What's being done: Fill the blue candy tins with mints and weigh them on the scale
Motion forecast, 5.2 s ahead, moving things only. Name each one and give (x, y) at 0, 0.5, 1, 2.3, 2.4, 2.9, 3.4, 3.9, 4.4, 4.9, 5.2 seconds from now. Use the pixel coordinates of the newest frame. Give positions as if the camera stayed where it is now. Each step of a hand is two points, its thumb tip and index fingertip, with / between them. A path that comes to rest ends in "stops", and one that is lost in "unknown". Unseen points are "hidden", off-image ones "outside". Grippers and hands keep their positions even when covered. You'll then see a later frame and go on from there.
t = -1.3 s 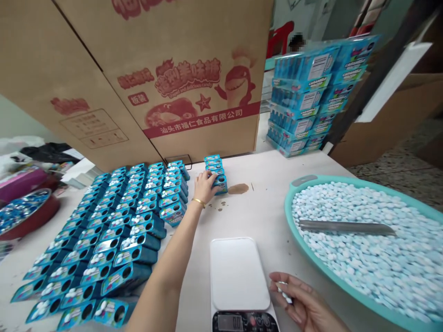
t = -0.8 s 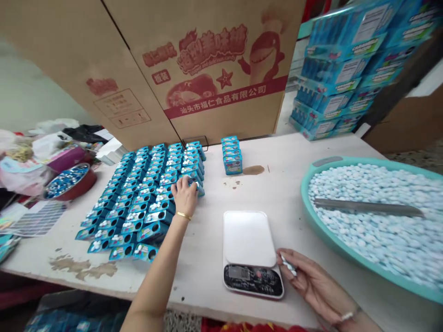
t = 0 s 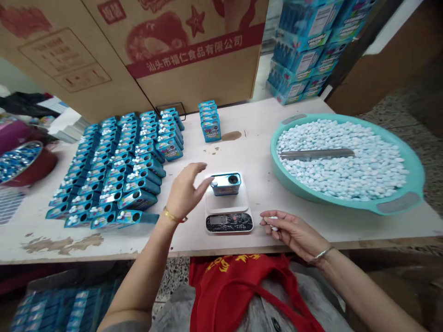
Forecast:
blue candy tin: (226, 184) (226, 184) (223, 183) (210, 136) stops
blue candy tin: (170, 149) (170, 149) (170, 149) (168, 141) (166, 151) (228, 182) stops
handful of white and blue mints: (273, 223) (263, 188) (256, 175) (260, 196) (259, 199) (275, 212) (272, 210) (262, 177) (268, 192) (274, 205) (270, 200)
left hand: (214, 181)/(210, 170) (192, 203)/(191, 200) (216, 196)/(214, 179) (181, 141)/(175, 135) (172, 149)/(169, 145) (230, 183)/(227, 183) (201, 176)/(197, 173) (192, 192)/(191, 191) (194, 190)/(194, 189) (196, 190)/(196, 190) (198, 191)/(198, 191)
right hand: (265, 218)/(263, 217) (249, 191)/(250, 190) (239, 177)/(241, 178) (247, 194)/(246, 200) (246, 196)/(244, 202) (263, 209)/(261, 213) (267, 210)/(264, 206) (247, 180)/(249, 181) (236, 178)/(227, 176) (263, 192)/(260, 194) (258, 188)/(255, 191)

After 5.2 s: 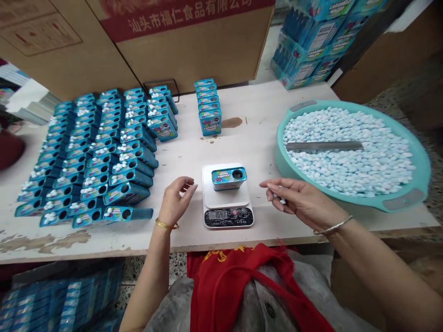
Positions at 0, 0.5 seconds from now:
left hand: (196, 186)/(196, 185) (223, 189)/(219, 165)
right hand: (268, 185)/(260, 187) (250, 165)/(240, 169)

